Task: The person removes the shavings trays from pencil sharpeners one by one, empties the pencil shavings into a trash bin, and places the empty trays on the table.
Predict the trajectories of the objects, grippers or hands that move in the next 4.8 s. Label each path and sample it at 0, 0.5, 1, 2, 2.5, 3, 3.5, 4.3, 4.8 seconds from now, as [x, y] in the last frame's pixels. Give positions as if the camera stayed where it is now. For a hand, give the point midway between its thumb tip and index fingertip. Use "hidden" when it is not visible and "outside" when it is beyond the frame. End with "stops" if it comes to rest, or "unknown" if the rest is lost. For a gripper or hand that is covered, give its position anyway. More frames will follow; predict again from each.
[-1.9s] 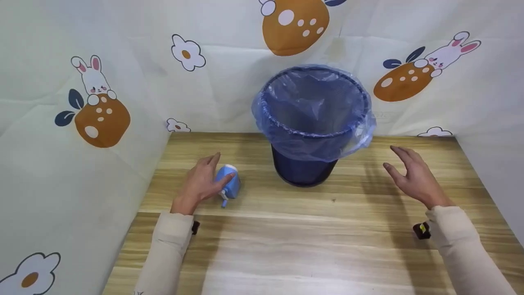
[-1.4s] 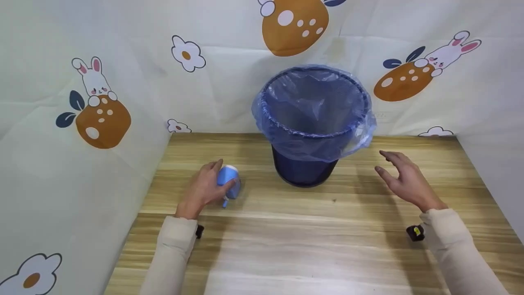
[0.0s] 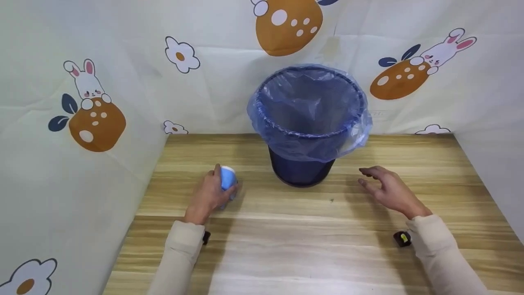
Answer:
blue pencil sharpener: [226, 182] [227, 182] [231, 184] [242, 184] [249, 186] [255, 187] [260, 187] [270, 188] [278, 189]
left hand: [224, 177] [225, 181] [229, 182] [242, 182] [249, 183] [255, 184] [261, 185] [271, 188] [279, 189]
right hand: [356, 178] [354, 182] [351, 184] [346, 184] [344, 184] [339, 186] [332, 189] [314, 193] [302, 193]

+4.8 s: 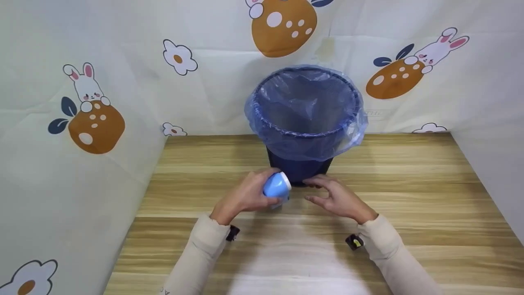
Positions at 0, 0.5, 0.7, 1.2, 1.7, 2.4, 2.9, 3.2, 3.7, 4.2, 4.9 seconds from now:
blue pencil sharpener: [276, 188] [284, 193] [287, 194] [287, 196] [288, 198] [289, 198] [289, 198] [289, 199] [284, 199] [281, 198] [274, 197]
left hand: [277, 188] [287, 194] [289, 196] [290, 199] [292, 201] [293, 200] [293, 200] [294, 202] [289, 202] [286, 202] [278, 200]
right hand: [300, 193] [293, 198] [291, 200] [291, 203] [292, 205] [295, 203] [295, 202] [296, 204] [301, 205] [304, 204] [306, 203]

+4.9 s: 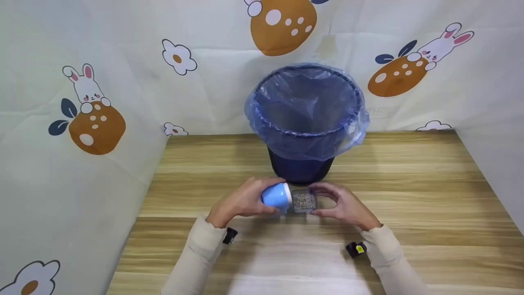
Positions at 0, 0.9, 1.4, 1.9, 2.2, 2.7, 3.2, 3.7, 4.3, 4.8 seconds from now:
clear plastic shavings tray: [305, 201] [315, 196] [320, 193] [325, 190] [327, 189] stops
left hand: [279, 200] [269, 194] [268, 195] [269, 196] [267, 196] [270, 192] [271, 173] [274, 158] [276, 136] [280, 131]
right hand: [307, 203] [319, 199] [325, 196] [329, 194] [331, 193] stops

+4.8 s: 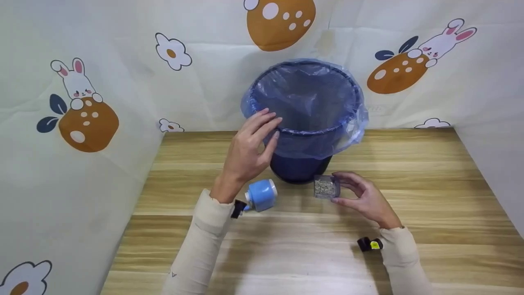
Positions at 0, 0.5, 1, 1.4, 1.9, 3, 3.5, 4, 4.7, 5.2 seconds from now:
clear plastic shavings tray: [327, 187] [327, 187] [334, 182] [351, 172] [365, 159] [368, 119] [346, 106] [333, 100] [323, 101] [319, 103]
right hand: [331, 190] [331, 190] [339, 186] [357, 177] [373, 165] [376, 123] [355, 109] [340, 104] [327, 105] [322, 106]

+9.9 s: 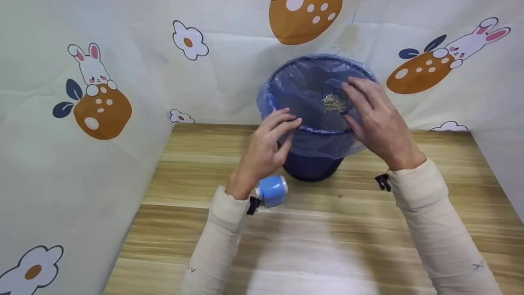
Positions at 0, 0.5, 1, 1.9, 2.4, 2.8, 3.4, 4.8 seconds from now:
clear plastic shavings tray: [335, 96] [333, 96] [332, 96] [330, 95] [327, 96] [328, 97] [331, 94] [367, 98]
right hand: [342, 102] [339, 102] [337, 101] [337, 102] [336, 105] [336, 110] [340, 105] [375, 107]

